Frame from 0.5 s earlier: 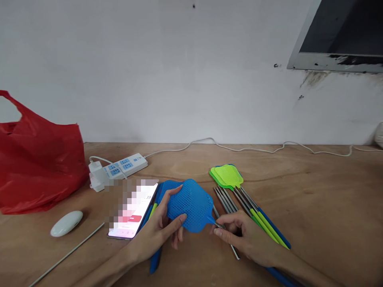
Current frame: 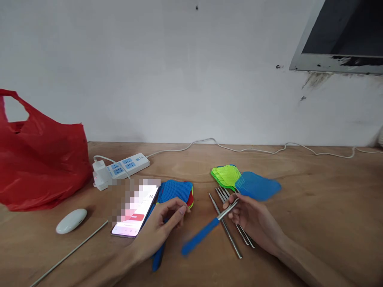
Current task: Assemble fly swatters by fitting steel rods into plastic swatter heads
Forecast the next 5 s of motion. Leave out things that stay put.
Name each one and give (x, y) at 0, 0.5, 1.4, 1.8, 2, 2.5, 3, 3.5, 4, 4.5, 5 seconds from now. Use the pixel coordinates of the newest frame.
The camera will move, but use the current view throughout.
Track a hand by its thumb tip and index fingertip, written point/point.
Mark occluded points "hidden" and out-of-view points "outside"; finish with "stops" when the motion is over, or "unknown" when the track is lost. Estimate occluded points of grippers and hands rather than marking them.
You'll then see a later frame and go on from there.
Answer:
blue mesh swatter head: (258, 186) (256, 193) (257, 195) (265, 186) (264, 187) (260, 191) (271, 184) (271, 183) (276, 178) (271, 183) (257, 202)
steel rod with blue grip: (212, 225) (201, 221) (199, 220) (203, 219) (202, 219) (198, 222) (203, 219) (202, 219) (203, 216) (201, 217) (195, 227)
left hand: (187, 206)/(189, 216) (195, 228)/(193, 235) (195, 227)/(192, 234) (196, 226)/(191, 237) (194, 227)/(190, 238) (194, 230)/(195, 234) (194, 229)/(196, 231) (194, 228)/(195, 231) (193, 227)/(193, 230) (192, 226)/(191, 230) (195, 233)/(195, 235)
right hand: (236, 193)/(231, 201) (235, 193)/(225, 198) (230, 201)/(224, 204) (240, 193)/(239, 195) (240, 193)/(239, 196) (238, 194)/(230, 204) (254, 181)/(247, 191) (254, 181)/(248, 189) (262, 176)/(253, 185) (253, 181)/(244, 192) (232, 202)/(216, 212)

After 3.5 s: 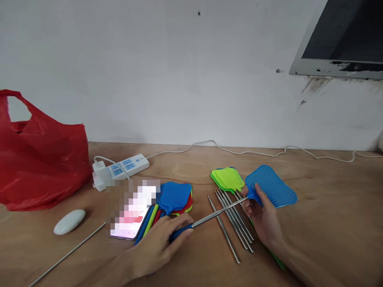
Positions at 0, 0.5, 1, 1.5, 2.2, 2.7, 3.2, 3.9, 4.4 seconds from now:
blue mesh swatter head: (270, 187) (275, 182) (270, 187) (256, 206) (245, 198) (236, 197) (245, 205) (238, 222) (247, 218)
steel rod with blue grip: (200, 222) (202, 219) (199, 220) (193, 230) (189, 222) (183, 223) (184, 227) (177, 245) (173, 255)
left hand: (192, 231)/(193, 234) (192, 230)/(192, 233) (190, 229)/(189, 232) (194, 236)/(193, 238) (190, 226)/(184, 236) (183, 224)/(177, 238) (185, 228)/(178, 243) (206, 233)/(203, 245) (213, 235)/(192, 249)
right hand: (253, 184)/(247, 192) (261, 179)/(252, 188) (252, 184)/(243, 195) (231, 205)/(214, 215) (250, 193)/(242, 206) (246, 198)/(243, 193) (262, 187)/(245, 184) (245, 214)/(238, 211) (275, 210)/(260, 216)

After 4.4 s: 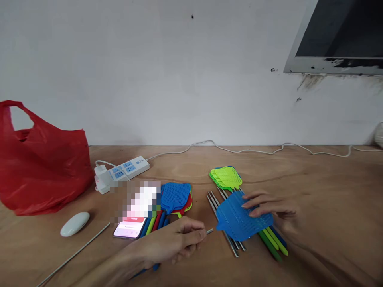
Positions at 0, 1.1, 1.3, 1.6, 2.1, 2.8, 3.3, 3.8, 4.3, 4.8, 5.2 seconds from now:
blue mesh swatter head: (243, 215) (235, 192) (234, 192) (235, 194) (232, 196) (231, 205) (238, 197) (240, 181) (218, 167) (223, 176) (226, 176)
steel rod with blue grip: (174, 251) (180, 233) (179, 235) (181, 238) (187, 236) (183, 236) (189, 223) (195, 216) (238, 228) (248, 224) (248, 222)
left hand: (211, 232)/(192, 246) (197, 208)/(198, 209) (199, 210)/(200, 210) (201, 215)/(205, 217) (210, 230)/(213, 242) (211, 228)/(202, 248) (198, 226)/(194, 239) (189, 229)/(184, 246) (199, 232)/(191, 249) (191, 223)/(186, 236) (189, 225)/(187, 236)
right hand: (269, 206)/(255, 213) (241, 182)/(237, 183) (240, 182)/(237, 185) (239, 181)/(234, 183) (233, 177)/(231, 185) (231, 190)/(226, 186) (238, 182)/(235, 185) (262, 175)/(247, 190) (224, 194)/(221, 200) (237, 195)/(236, 194) (237, 196)/(238, 191)

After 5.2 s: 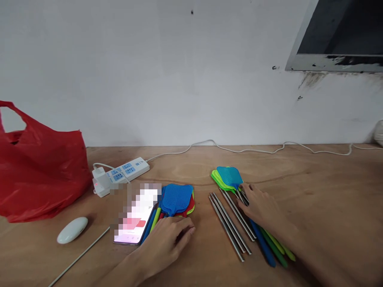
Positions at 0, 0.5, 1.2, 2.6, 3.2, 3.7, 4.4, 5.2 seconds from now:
blue mesh swatter head: (229, 177) (226, 179) (213, 188) stops
steel rod with blue grip: (254, 225) (250, 230) (249, 241) stops
steel rod: hidden hidden (233, 220) (247, 202) (231, 207) (225, 214) (226, 214) (238, 201)
blue plastic handle grip: hidden hidden (164, 250) (181, 243) (183, 241) (186, 239) (194, 229) (234, 232)
left hand: (193, 229)/(190, 241) (194, 228)/(192, 241) (177, 214)/(163, 228) (194, 241)/(191, 244) (195, 237)/(193, 239) (199, 239)/(197, 238) (198, 233)/(198, 236) (183, 217)/(181, 203)
right hand: (240, 197)/(241, 192) (233, 198)/(236, 192) (234, 215)/(222, 203) (242, 186)/(232, 196) (233, 197)/(232, 204) (224, 211)/(223, 212) (225, 213)/(218, 214) (237, 192)/(235, 202)

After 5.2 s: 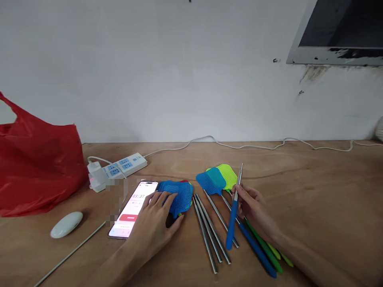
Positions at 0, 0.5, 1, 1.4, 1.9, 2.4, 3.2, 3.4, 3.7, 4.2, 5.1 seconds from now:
steel rod: (236, 195) (238, 198) (239, 200) (239, 202) (235, 212) (230, 230) (228, 223) (228, 223) (228, 225) (229, 225) (214, 208)
blue plastic handle grip: (232, 226) (246, 231) (249, 235) (260, 234) (265, 237) (276, 250) (272, 250) (271, 251) (269, 253) (270, 254) (194, 224)
blue mesh swatter head: (176, 198) (174, 197) (177, 200) (180, 196) (178, 192) (178, 198) (178, 195) (178, 194) (179, 196) (180, 195) (253, 178)
left hand: (180, 212)/(178, 197) (172, 206)/(178, 202) (174, 205)/(171, 203) (177, 203)/(175, 201) (179, 200)/(168, 181) (176, 196)/(164, 188) (176, 195)/(168, 185) (176, 195)/(168, 185) (179, 199)/(170, 188) (179, 198)/(171, 186) (192, 218)/(193, 227)
right hand: (235, 186)/(233, 196) (235, 185)/(234, 197) (234, 186)/(233, 199) (231, 187)/(232, 203) (223, 197)/(213, 192) (224, 231)/(208, 220) (222, 224)/(209, 212) (222, 223)/(210, 211) (220, 225)/(210, 213) (219, 224)/(209, 211) (235, 186)/(224, 193)

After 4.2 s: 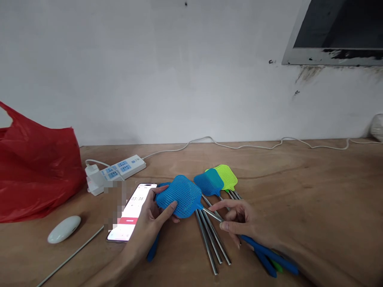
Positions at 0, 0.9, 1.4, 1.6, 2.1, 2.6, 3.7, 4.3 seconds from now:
steel rod: (228, 226) (214, 208) (212, 211) (213, 214) (199, 225) (209, 212) (209, 206) (199, 218)
blue plastic handle grip: (269, 254) (193, 226) (189, 233) (190, 234) (177, 245) (175, 241) (173, 231) (174, 235)
blue mesh swatter head: (179, 197) (251, 178) (252, 177) (251, 184) (238, 189) (254, 178) (255, 175) (244, 185)
left hand: (178, 200)/(170, 188) (191, 219)/(193, 228) (193, 230)/(192, 242) (194, 233)/(191, 240) (198, 231)/(191, 240) (197, 228)/(188, 238) (192, 223)/(188, 229) (194, 227)/(190, 234)
right hand: (219, 225)/(208, 212) (234, 187)/(223, 193) (237, 186)/(226, 187) (237, 184)/(232, 188) (224, 201)/(217, 199) (242, 181)/(240, 185) (243, 177)/(234, 176) (230, 192)/(217, 197)

